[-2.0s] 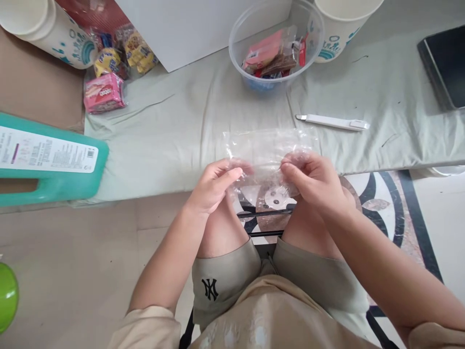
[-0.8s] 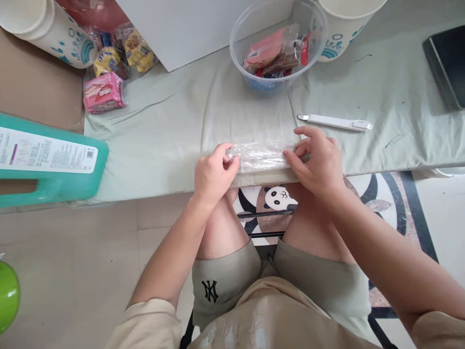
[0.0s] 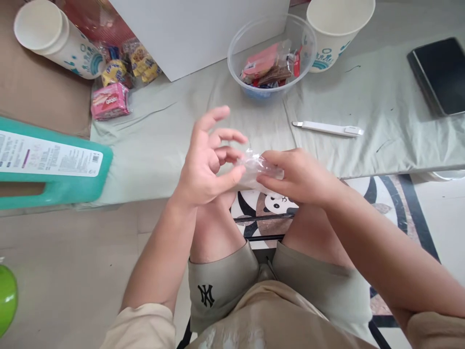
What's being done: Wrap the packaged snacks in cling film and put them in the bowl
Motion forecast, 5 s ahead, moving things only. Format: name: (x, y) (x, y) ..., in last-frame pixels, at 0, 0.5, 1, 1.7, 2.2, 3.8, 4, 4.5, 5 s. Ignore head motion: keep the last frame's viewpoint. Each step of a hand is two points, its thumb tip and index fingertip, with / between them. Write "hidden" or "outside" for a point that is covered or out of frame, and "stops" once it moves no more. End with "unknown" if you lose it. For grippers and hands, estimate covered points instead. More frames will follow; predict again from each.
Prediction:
small clear cling film piece: (256, 167) (276, 146) (277, 128) outside hidden hidden hidden hidden hidden
bunch of pink wafer packets: (110, 101) (110, 101) (110, 101) (110, 101) hidden (136, 95) (219, 120) (262, 112) (259, 115)
white utility knife: (328, 128) (328, 128) (328, 128) (328, 128) (328, 128) (328, 128) (328, 128) (326, 125) (317, 124)
left hand: (245, 167)/(231, 114) (272, 156)/(265, 138) (284, 127)/(264, 109) outside unknown
right hand: (259, 178)/(262, 175) (273, 140)/(270, 137) (285, 130)/(286, 130) (340, 100)/(335, 102) (346, 99)/(337, 104) (206, 146)/(200, 144) (234, 141)/(233, 132) (329, 125)/(322, 119) (308, 128)/(304, 125)

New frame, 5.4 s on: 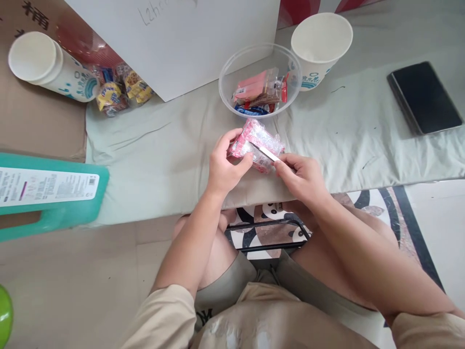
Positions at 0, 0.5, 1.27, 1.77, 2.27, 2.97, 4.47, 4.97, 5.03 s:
bunch of pink wafer packets: (256, 145) (253, 150) (269, 158) (269, 157) (273, 154) (272, 156) (278, 154) stops
white utility knife: (276, 158) (298, 164) (323, 140) (328, 139) stops
left hand: (253, 154)/(243, 132) (234, 155)/(231, 142) (255, 170)/(255, 153) (256, 169)/(256, 151) (255, 168)/(257, 151) (257, 169)/(259, 152) (254, 158)/(254, 162) stops
right hand: (275, 164)/(272, 173) (300, 167)/(298, 175) (321, 140)/(319, 127) (388, 114)/(439, 94) (382, 111)/(439, 85) (360, 115)/(393, 83) unknown

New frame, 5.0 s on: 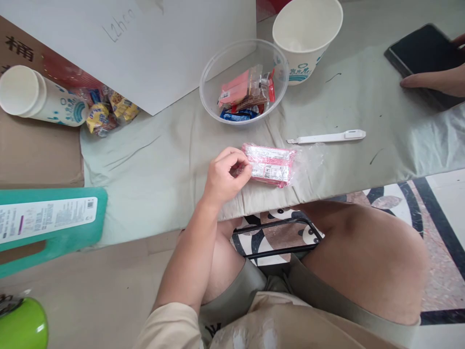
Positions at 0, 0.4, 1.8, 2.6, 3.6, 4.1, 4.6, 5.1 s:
bunch of pink wafer packets: (267, 165) (264, 165) (258, 169) (248, 171) (262, 164) (237, 85) (236, 96) (241, 90)
large clear cling film sheet: (299, 167) (291, 168) (240, 155) (245, 186) (231, 178) (254, 176) (258, 178) (245, 185)
left hand: (248, 165)/(248, 169) (231, 155)/(228, 157) (212, 160)/(203, 151) (229, 194)/(226, 211) (203, 153)/(207, 158) (205, 155)/(210, 156) (213, 150)/(216, 154) (211, 158)/(216, 162)

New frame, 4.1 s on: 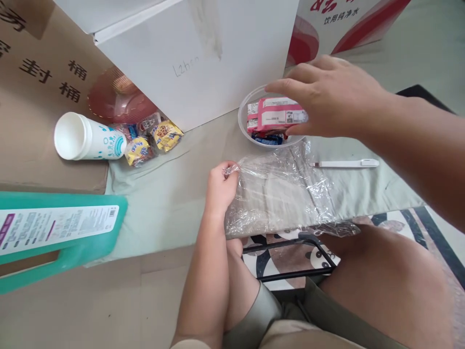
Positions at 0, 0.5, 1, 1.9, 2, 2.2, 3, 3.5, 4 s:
bunch of pink wafer packets: (276, 115) (267, 122) (279, 119) stops
large clear cling film sheet: (282, 192) (287, 194) (280, 200) (296, 180) (290, 178) (292, 180) (304, 192) (301, 195) (297, 199)
left hand: (237, 170)/(240, 171) (245, 166)/(247, 170) (251, 173)/(252, 177) (240, 153)/(227, 162) (233, 150)/(224, 160) (244, 163)/(239, 165) (242, 173)/(233, 173) (250, 181)/(237, 181) (237, 178)/(233, 178)
right hand: (279, 135)/(274, 102) (273, 140)/(267, 111) (317, 174)/(320, 146) (343, 177)/(344, 155) (322, 176)/(326, 169) (324, 167)/(321, 164) (342, 166)/(352, 168) (341, 173)/(338, 173) (342, 176)/(341, 184)

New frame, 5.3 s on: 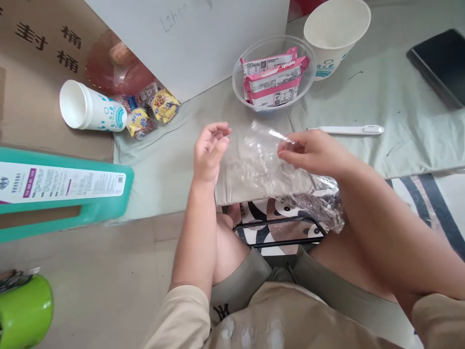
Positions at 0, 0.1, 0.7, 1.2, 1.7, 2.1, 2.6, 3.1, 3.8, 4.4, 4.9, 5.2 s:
large clear cling film sheet: (283, 174) (283, 167) (282, 158) (301, 166) (275, 159) (271, 162) (272, 158) (271, 165) (274, 155) (274, 155) (273, 163) (276, 171)
left hand: (237, 143)/(233, 133) (240, 139)/(240, 137) (253, 135)/(239, 147) (249, 139)/(262, 149) (271, 155)/(268, 150) (267, 160)/(263, 152) (255, 148)/(249, 136) (237, 122)/(237, 133) (254, 144)/(251, 145) (260, 148)/(261, 146) (256, 156)/(254, 154) (250, 157)/(255, 160)
right hand: (277, 160)/(281, 163) (280, 152)/(284, 156) (293, 145)/(303, 153) (308, 127)/(311, 141) (289, 151)/(299, 148) (284, 155)/(284, 153) (294, 145)/(286, 140) (289, 153)/(278, 151) (292, 143)/(286, 140) (294, 140)/(285, 138) (297, 146)/(297, 153) (302, 148)/(299, 150)

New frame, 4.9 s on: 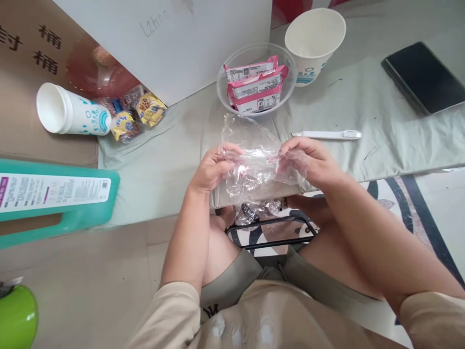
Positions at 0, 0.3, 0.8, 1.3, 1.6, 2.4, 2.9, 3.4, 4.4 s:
large clear cling film sheet: (256, 168) (261, 175) (259, 168) (260, 151) (263, 158) (268, 150) (272, 156) (271, 155) (267, 155)
left hand: (240, 161)/(239, 158) (236, 161)/(240, 165) (245, 155)/(238, 153) (252, 157)/(247, 148) (247, 155)/(245, 150) (250, 155)/(246, 148) (253, 157)/(250, 154) (256, 155)/(251, 152) (265, 165)/(265, 163)
right hand: (278, 152)/(280, 158) (285, 153)/(282, 155) (275, 154)/(279, 135) (272, 154)/(279, 148) (274, 153)/(275, 147) (275, 153)/(284, 154) (285, 156)/(284, 137) (272, 164)/(273, 149) (267, 164)/(264, 163)

